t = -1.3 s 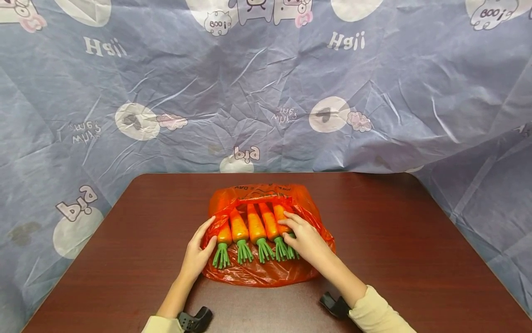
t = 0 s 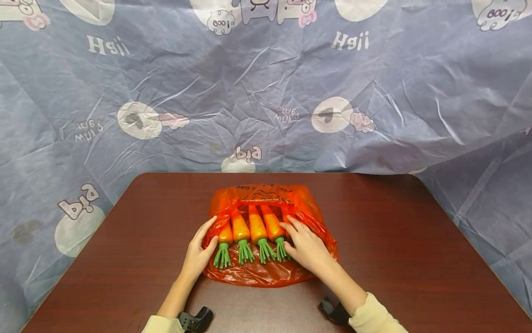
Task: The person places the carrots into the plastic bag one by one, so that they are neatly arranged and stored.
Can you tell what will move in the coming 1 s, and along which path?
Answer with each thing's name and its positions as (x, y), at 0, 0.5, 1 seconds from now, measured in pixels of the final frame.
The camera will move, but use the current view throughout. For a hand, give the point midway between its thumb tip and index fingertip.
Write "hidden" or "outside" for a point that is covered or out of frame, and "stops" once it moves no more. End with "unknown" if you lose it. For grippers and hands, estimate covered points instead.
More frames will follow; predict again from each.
right hand: (287, 233) (301, 234) (358, 218)

